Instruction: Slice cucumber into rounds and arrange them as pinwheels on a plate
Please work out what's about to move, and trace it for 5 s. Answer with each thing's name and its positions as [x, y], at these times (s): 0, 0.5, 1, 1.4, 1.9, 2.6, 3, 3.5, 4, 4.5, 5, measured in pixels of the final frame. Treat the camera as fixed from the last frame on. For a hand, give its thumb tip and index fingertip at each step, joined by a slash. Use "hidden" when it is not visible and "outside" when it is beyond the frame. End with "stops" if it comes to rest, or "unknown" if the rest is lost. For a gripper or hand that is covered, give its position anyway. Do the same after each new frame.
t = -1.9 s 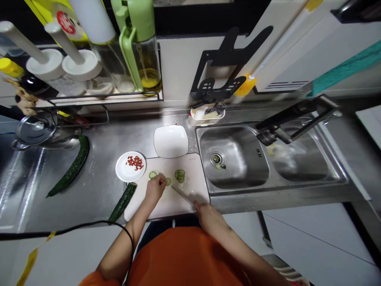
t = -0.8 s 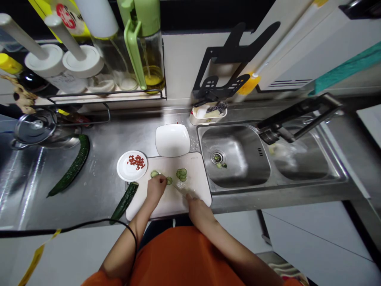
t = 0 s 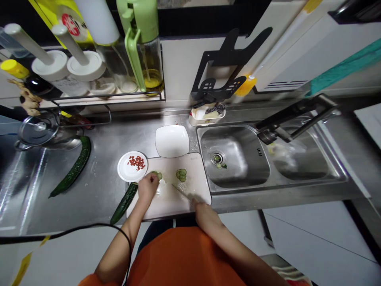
cucumber slice: hidden [182, 174] [182, 174] [183, 173] [183, 174] [171, 180] [168, 180] stops
left hand: [156, 177]/[157, 179] [153, 175]/[154, 171] [180, 174]/[181, 169] [181, 174]/[182, 171] [183, 175]/[183, 175] [171, 181]/[169, 182] [164, 180]/[165, 179] stops
right hand: [204, 212]/[192, 201] [205, 213]/[193, 202] [211, 215]/[198, 207] [212, 217]/[199, 207] [211, 215]/[199, 207] [210, 214]/[199, 208] [208, 213]/[197, 205] [196, 200]/[188, 196] [194, 199]/[187, 197] [192, 199]/[184, 195] [204, 209]/[193, 199]

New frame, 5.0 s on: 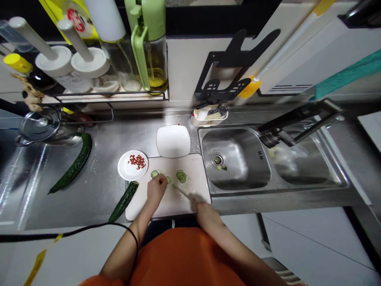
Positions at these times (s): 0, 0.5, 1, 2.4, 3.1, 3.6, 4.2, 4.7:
cucumber slice: [168, 180] [156, 174] hidden [154, 174] [154, 174] [154, 174] [154, 174] hidden
cucumber slice: hidden hidden [181, 175] [173, 180] [167, 181] [167, 181] [167, 181] [158, 174]
left hand: [165, 180]/[166, 181] [153, 175]/[154, 175] [163, 174]/[165, 170] [170, 180]/[171, 181] [162, 181]/[164, 182] [163, 181]/[164, 182] [163, 181]/[164, 182] [155, 176]/[156, 177]
right hand: [203, 211]/[193, 200] [205, 211]/[194, 202] [207, 214]/[195, 205] [209, 213]/[197, 206] [195, 203]/[186, 193] [193, 202]/[185, 194] [198, 205]/[188, 195] [204, 210]/[192, 196]

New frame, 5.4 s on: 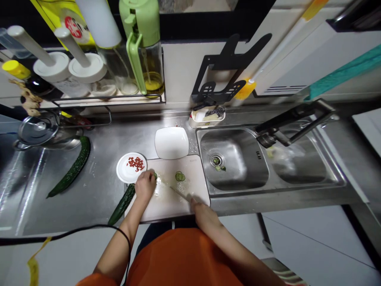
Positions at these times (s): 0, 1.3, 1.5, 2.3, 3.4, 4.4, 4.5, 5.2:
cucumber slice: [179, 176] [180, 175] [180, 175] [180, 178] [168, 181] [168, 181] [168, 181] [154, 176]
left hand: [152, 176]/[153, 174] [178, 178]/[179, 173] [179, 178]/[179, 175] [178, 180]/[178, 180] [163, 181]/[164, 184] [163, 181]/[164, 183] [163, 181]/[164, 183] [150, 178]/[152, 180]
right hand: [203, 211]/[191, 199] [206, 213]/[195, 204] [206, 213]/[195, 204] [206, 213]/[195, 204] [193, 202]/[185, 193] [190, 199]/[182, 190] unknown

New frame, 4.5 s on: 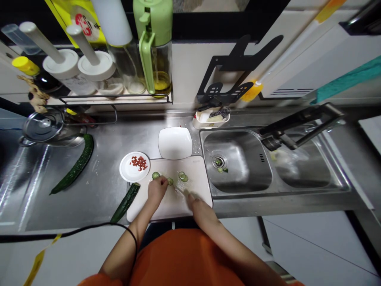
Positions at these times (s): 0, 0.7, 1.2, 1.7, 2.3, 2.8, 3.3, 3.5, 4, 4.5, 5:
kitchen knife with black handle: [186, 195] [189, 197] [190, 199] [194, 202] [195, 202] [193, 200] [191, 196] stops
cucumber slice: [170, 181] [157, 176] [156, 176] [156, 176] [156, 176] [156, 176] [156, 176] [156, 176] [156, 176] [156, 176] hidden
cucumber slice: hidden [183, 177] [183, 177] [184, 177] [185, 178] [173, 182] [172, 182] [172, 182] [172, 182] [172, 182] [160, 177]
left hand: [166, 181]/[167, 183] [153, 178]/[154, 180] [165, 177]/[165, 173] [183, 179]/[182, 176] [183, 180]/[183, 179] [169, 182]/[170, 182] [168, 182]/[169, 182] [167, 182]/[169, 182] [167, 182]/[169, 181] [168, 182]/[169, 182] [158, 179]/[158, 179]

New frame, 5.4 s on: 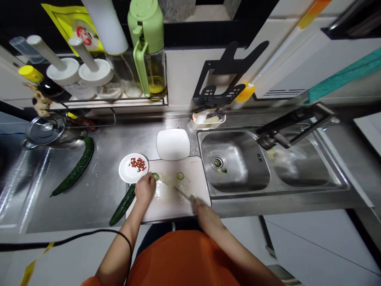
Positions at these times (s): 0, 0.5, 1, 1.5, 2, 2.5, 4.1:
cucumber slice: [180, 176] [180, 176] [181, 175] [182, 176] [181, 177] [171, 183] [167, 183]
left hand: [152, 178]/[153, 177] [171, 176]/[171, 171] [180, 176]/[180, 174] [181, 176]/[180, 176] [179, 177]/[180, 176] [169, 183]/[169, 183] [163, 183]/[165, 183]

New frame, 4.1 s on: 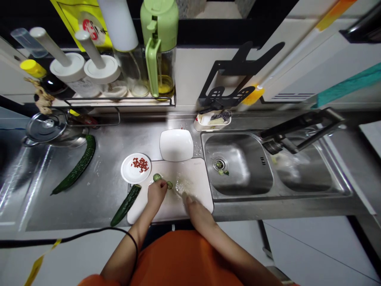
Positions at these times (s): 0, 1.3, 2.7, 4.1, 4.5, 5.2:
kitchen knife with black handle: hidden [194, 206] [217, 186] stops
white rounded square plate: [177, 145] [177, 145] [177, 145] [178, 146] [180, 159] [182, 180]
cucumber slice: [170, 185] [157, 178] stops
left hand: [166, 184]/[167, 184] [153, 178]/[153, 176] [153, 179]/[154, 176] [164, 154]/[162, 152] [165, 168]/[162, 168] [167, 190]/[165, 189]

